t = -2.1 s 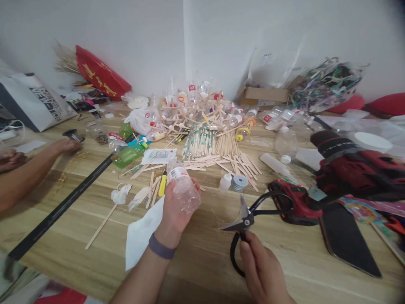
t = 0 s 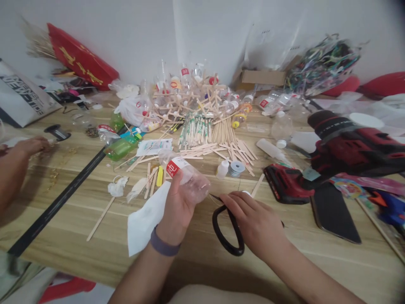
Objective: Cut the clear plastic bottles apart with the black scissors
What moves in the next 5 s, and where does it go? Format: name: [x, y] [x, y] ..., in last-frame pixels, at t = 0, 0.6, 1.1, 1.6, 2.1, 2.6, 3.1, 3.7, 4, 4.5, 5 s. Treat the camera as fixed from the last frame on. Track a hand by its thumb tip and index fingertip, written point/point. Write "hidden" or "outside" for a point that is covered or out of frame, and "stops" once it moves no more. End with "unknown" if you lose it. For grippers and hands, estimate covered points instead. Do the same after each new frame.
black scissors: [235, 215] [231, 212] [225, 199] [225, 220] [223, 205] [226, 209] [226, 201] [223, 197] [229, 210] [231, 225] [229, 218]
left hand: [182, 169]/[191, 170] [183, 170]/[192, 172] [184, 170]/[190, 172] [179, 167]/[187, 168] [179, 170]/[190, 169] [183, 168]/[190, 168] [185, 167]/[196, 167] [194, 173]/[194, 171] [188, 171]/[196, 170] [189, 174]/[194, 168] [197, 176]/[208, 178]
right hand: [235, 206]/[222, 197] [234, 202]/[222, 200] [219, 202]/[217, 208] [209, 200]/[204, 217] [228, 200]/[217, 195] [211, 199]/[211, 218] [227, 199]/[219, 196] [225, 198]/[218, 198] [214, 197]/[210, 212] [212, 197]/[211, 199] [218, 196]/[207, 206]

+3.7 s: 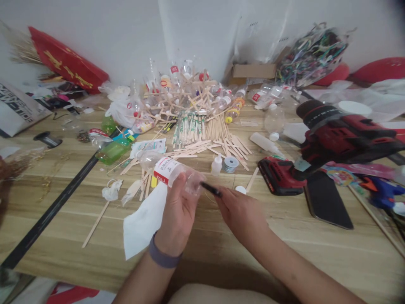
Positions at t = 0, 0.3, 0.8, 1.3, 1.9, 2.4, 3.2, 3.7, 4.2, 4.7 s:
clear plastic bottle with red and white label: [172, 172] [175, 172] [168, 170] [167, 173] [174, 178] [169, 176] [163, 174] [171, 174] [166, 170] [173, 169]
black scissors: [217, 193] [222, 206] [223, 221] [219, 215] [224, 216] [220, 207] [217, 192] [221, 208] [219, 190] [221, 192]
left hand: [186, 172]/[186, 170] [180, 170]/[188, 169] [180, 173]/[186, 167] [186, 174]/[198, 176] [176, 172]/[187, 171] [177, 174]/[190, 170] [180, 173]/[182, 169] [174, 173]/[185, 167] [180, 173]/[182, 165] [179, 171]/[182, 164]
right hand: [219, 194]/[213, 195] [206, 194]/[204, 209] [205, 194]/[203, 196] [207, 193]/[199, 204] [226, 203]/[207, 192] [227, 195]/[210, 186] [208, 200]/[206, 215] [208, 197]/[208, 214] [209, 197]/[212, 214] [212, 193]/[211, 209]

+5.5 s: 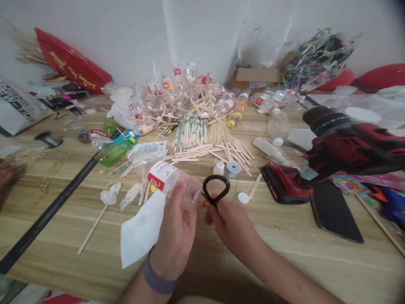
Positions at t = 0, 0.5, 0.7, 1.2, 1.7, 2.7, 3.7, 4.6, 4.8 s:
clear plastic bottle with red and white label: [168, 178] [176, 179] [175, 180] [176, 181] [179, 183] [180, 176] [183, 179] [181, 180] [185, 179]
black scissors: [215, 199] [220, 222] [224, 200] [226, 201] [226, 198] [228, 209] [231, 202] [225, 206] [218, 209]
left hand: [184, 182]/[184, 176] [181, 176]/[195, 178] [179, 180]/[190, 175] [178, 179]/[193, 175] [187, 183]/[189, 177] [197, 186]/[204, 186] [200, 188]/[201, 184] [200, 185]/[201, 185] [198, 182]/[199, 183]
right hand: [208, 206]/[206, 217] [206, 202]/[204, 216] [211, 204]/[214, 218] [219, 203]/[217, 219] [218, 197]/[218, 204] [211, 198]/[219, 225] [214, 203]/[225, 221] [207, 206]/[215, 228] [207, 210]/[209, 221]

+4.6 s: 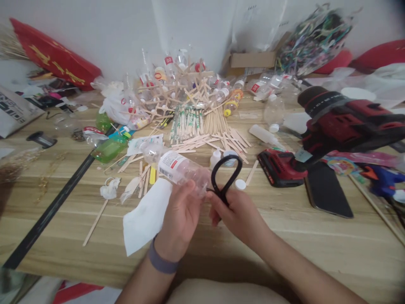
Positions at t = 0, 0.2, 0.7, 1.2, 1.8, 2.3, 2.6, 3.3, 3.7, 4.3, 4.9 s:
clear plastic bottle with red and white label: [177, 169] [181, 168] [175, 166] [171, 167] [165, 169] [171, 164] [175, 168] [174, 168] [177, 162] [175, 170] [178, 165]
black scissors: [222, 192] [216, 195] [217, 199] [219, 218] [216, 200] [223, 230] [222, 195] [222, 195] [225, 212] [227, 194] [238, 226]
right hand: [204, 192]/[213, 212] [205, 197]/[207, 207] [203, 196]/[197, 198] [202, 192]/[212, 223] [203, 200]/[202, 207] [201, 196]/[211, 221] [207, 193]/[214, 210] [210, 189]/[215, 198] [207, 192]/[216, 218] [213, 190]/[219, 197] [212, 192]/[220, 216]

